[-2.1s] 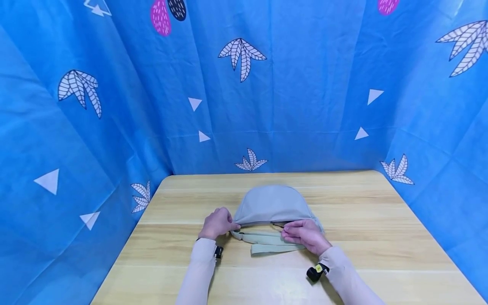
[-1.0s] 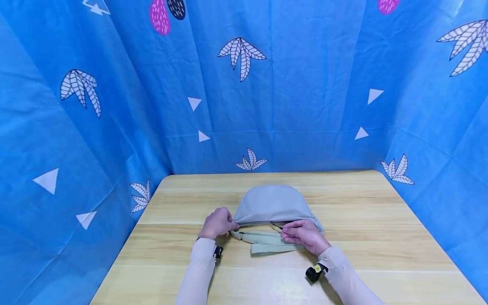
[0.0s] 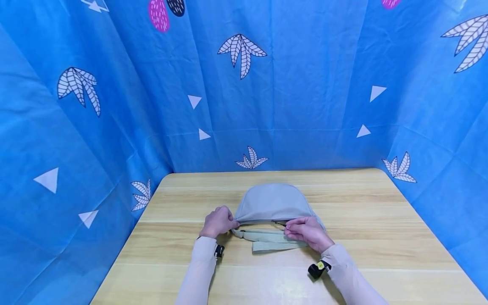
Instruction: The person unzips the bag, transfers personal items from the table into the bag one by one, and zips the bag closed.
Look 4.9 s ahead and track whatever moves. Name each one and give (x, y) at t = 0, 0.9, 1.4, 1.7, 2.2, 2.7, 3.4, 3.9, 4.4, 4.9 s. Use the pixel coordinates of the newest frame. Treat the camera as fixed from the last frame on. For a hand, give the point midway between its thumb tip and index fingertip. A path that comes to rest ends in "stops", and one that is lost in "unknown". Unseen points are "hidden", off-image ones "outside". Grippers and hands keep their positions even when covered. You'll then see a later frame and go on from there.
right hand: (284, 228) (286, 226) (287, 226) (288, 226) (288, 227) (289, 226) (290, 226) (290, 226) (291, 226) (295, 226)

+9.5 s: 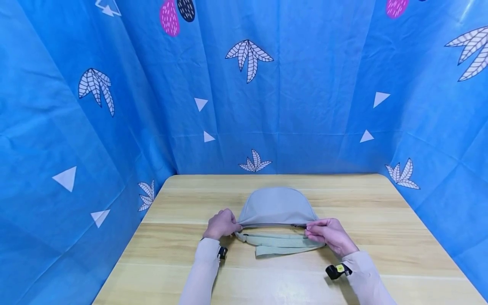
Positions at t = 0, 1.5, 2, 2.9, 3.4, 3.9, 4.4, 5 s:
right hand: (304, 229) (315, 226) (317, 226) (321, 225) (323, 225) (328, 223) (329, 223) (333, 223)

